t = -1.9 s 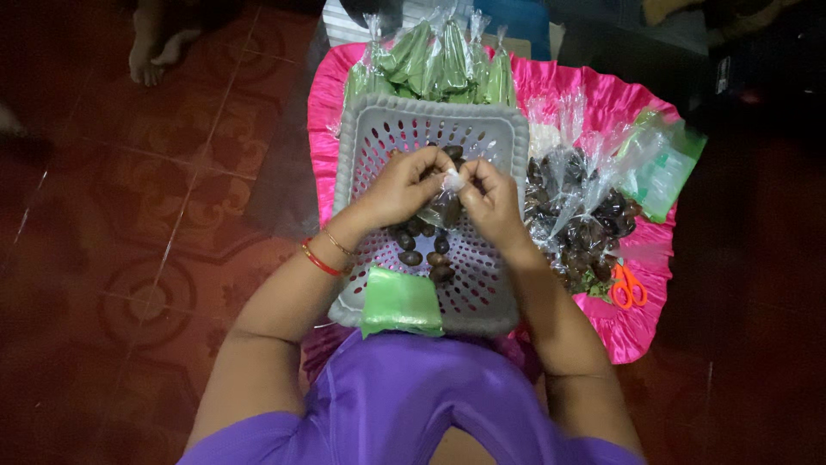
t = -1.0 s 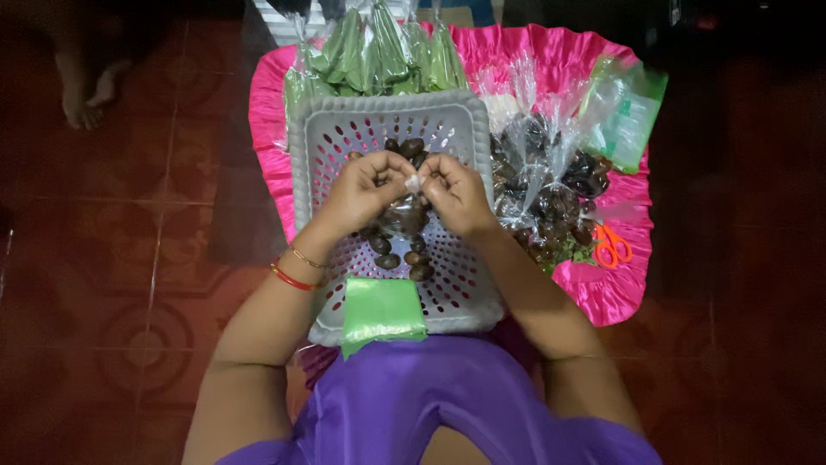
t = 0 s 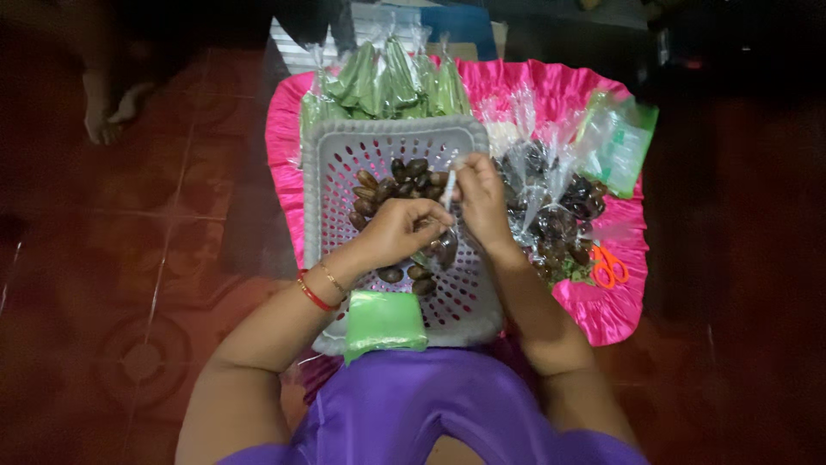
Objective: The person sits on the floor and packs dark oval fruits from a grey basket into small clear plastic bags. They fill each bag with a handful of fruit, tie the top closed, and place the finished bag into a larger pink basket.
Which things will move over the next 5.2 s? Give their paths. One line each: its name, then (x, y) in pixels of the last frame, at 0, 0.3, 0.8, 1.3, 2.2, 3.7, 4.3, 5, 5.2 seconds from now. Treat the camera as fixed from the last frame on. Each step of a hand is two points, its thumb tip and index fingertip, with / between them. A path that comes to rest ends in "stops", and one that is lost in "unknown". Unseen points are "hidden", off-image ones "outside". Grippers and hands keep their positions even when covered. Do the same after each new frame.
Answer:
small clear bag of dark fruit: (440, 245) (463, 209) (576, 209) stops
green pack of plastic bags: (385, 323) (385, 323) (385, 323) (385, 323) (423, 274) (419, 323) (421, 293) (430, 297) (416, 310)
left hand: (440, 228)/(448, 224) (447, 203)/(459, 181) (534, 218)/(552, 188) (456, 194)/(461, 171) (408, 251)/(407, 246) (402, 357)/(403, 346) (410, 297)/(409, 295) (423, 302)/(428, 296) (394, 307)/(424, 285)
right hand: (461, 165)/(456, 164) (459, 222)/(461, 182) (583, 200)/(595, 179) (463, 254)/(463, 238) (437, 256)/(438, 247) (429, 282)/(404, 270) (426, 189)/(415, 171) (438, 342)/(451, 342) (435, 336)/(443, 338)

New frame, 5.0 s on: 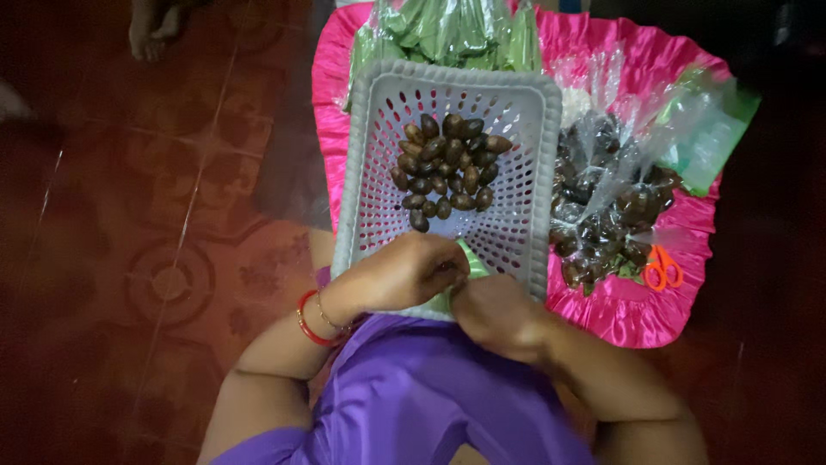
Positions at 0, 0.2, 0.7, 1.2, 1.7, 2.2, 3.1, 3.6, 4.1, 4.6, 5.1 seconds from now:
green pack of plastic bags: (462, 271) (445, 283) (447, 280) (441, 266) stops
small clear plastic bag: hidden hidden (463, 312) (455, 167) (487, 126) (476, 121) (466, 69) (451, 113) (443, 113) (452, 97) (462, 91)
left hand: (456, 278)/(462, 272) (422, 277)/(458, 257) (410, 305)/(455, 294) (459, 131)/(476, 106) (431, 146)/(434, 130) (405, 102)/(414, 105) (421, 32)/(419, 35) (455, 121)/(432, 123) (441, 115)/(422, 97) (431, 99)/(429, 80) (429, 107)/(457, 89)
right hand: (464, 317)/(476, 319) (461, 311)/(468, 313) (479, 303)/(486, 289) (508, 52)/(518, 62) (579, 72)/(563, 78) (578, 87)/(558, 91) (515, 30)/outside (454, 96)/(460, 97) (471, 106)/(467, 83) (459, 106)/(480, 89) (480, 99)/(489, 71)

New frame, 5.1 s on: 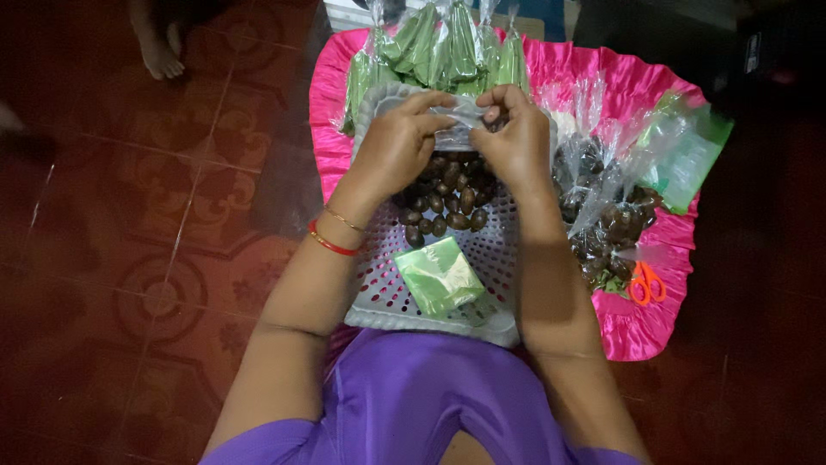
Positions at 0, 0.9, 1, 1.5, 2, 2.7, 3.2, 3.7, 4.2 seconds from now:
small clear plastic bag: (458, 123) (451, 138) (451, 137) (454, 140) (458, 157) (456, 161) (469, 170) (481, 161) (468, 166)
handful of dark oval fruits: (417, 232) (407, 225) (409, 225) (478, 153) (448, 159) hidden hidden hidden hidden
handful of dark oval fruits: hidden hidden hidden hidden (464, 224) (458, 211) (484, 183) hidden hidden
left hand: (429, 136)/(455, 121) (424, 128)/(435, 111) (424, 125)/(438, 107) (433, 154)/(449, 127) (436, 156)/(453, 133) (434, 162)/(453, 141) (457, 189)/(481, 166) (456, 172)/(461, 88) (441, 141)/(459, 141)
right hand: (475, 130)/(483, 105) (418, 243)/(419, 236) (420, 247)/(420, 239) (479, 165)/(485, 133) (479, 179)/(474, 173) (462, 222)/(458, 195) (468, 199)/(464, 168) (499, 159)/(487, 141) (488, 170)/(482, 155)

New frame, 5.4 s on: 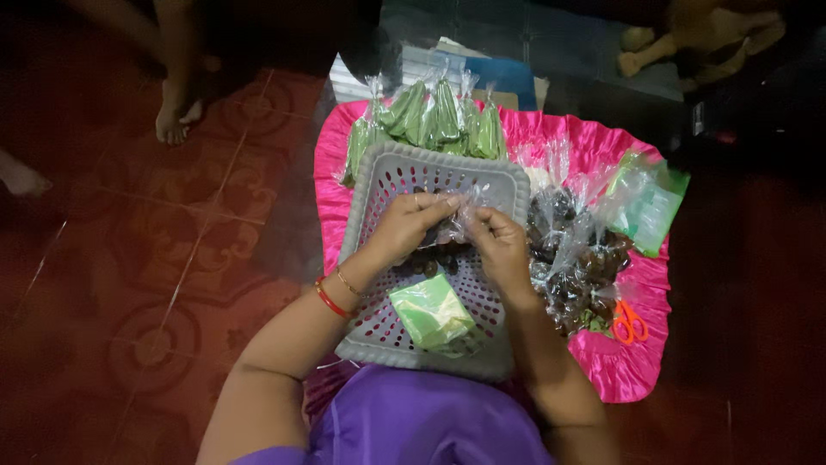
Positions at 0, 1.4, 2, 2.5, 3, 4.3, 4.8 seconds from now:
small clear plastic bag: (458, 220) (466, 214) (460, 218) (460, 223) (454, 216) (432, 190) (428, 189)
left hand: (452, 202)/(465, 202) (452, 234)/(451, 224) (451, 195)/(453, 212) (459, 201)/(461, 211) (443, 187)/(467, 196) (409, 168)/(420, 161) (404, 167)/(413, 161)
right hand: (472, 217)/(464, 213) (482, 216)/(474, 203) (466, 223)/(458, 215) (461, 231)/(457, 230) (466, 222)/(463, 218) (442, 218)/(440, 201) (438, 228)/(442, 214)

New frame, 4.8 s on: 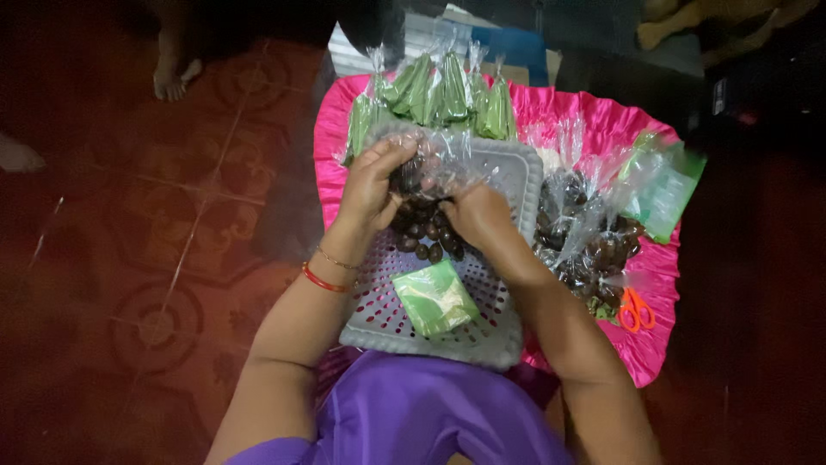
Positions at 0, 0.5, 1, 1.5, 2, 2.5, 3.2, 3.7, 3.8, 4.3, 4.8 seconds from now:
small clear plastic bag: (432, 168) (432, 172) (437, 183) (442, 211) (446, 208) (443, 208) (458, 202) (466, 195) stops
left hand: (407, 145)/(417, 138) (399, 142)/(420, 139) (416, 142)/(432, 151) (446, 190)/(458, 177) (448, 193)/(456, 182) (449, 172)/(454, 171) (459, 171)/(468, 162) (453, 187)/(461, 172) (453, 188)/(460, 172) (454, 196)/(447, 192) (448, 173)/(452, 168)
right hand: (442, 208)/(446, 194) (474, 184)/(481, 166) (483, 202)/(484, 181) (471, 204)/(473, 184) (466, 197)/(464, 182) (460, 198)/(450, 188) (446, 208)/(446, 194) (487, 185)/(486, 178) (485, 189)/(485, 178) (482, 195)/(481, 190) (469, 204)/(475, 190)

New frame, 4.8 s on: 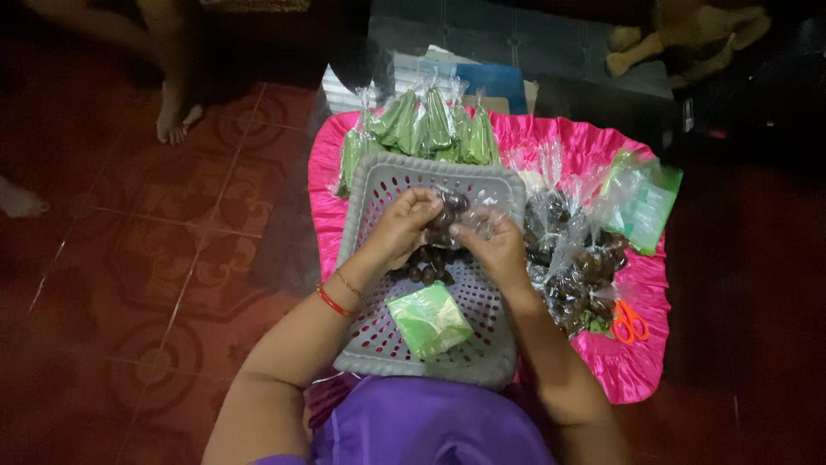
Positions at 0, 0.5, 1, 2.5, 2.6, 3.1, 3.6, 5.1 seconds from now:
small clear plastic bag: (453, 220) (460, 221) (455, 231) (457, 245) (459, 245) (451, 244) (453, 243) (483, 220)
left hand: (437, 200)/(441, 196) (448, 228)/(453, 194) (453, 243)/(451, 216) (460, 260)/(460, 275) (464, 259)/(469, 275) (453, 239)/(449, 261) (460, 247)/(456, 260) (462, 201)/(467, 198)
right hand: (458, 228)/(463, 216) (471, 220)/(473, 198) (456, 232)/(454, 220) (467, 200)/(472, 192) (471, 190)/(474, 183) (523, 172)/(500, 173) (481, 187)/(465, 188) (488, 188)/(475, 192)

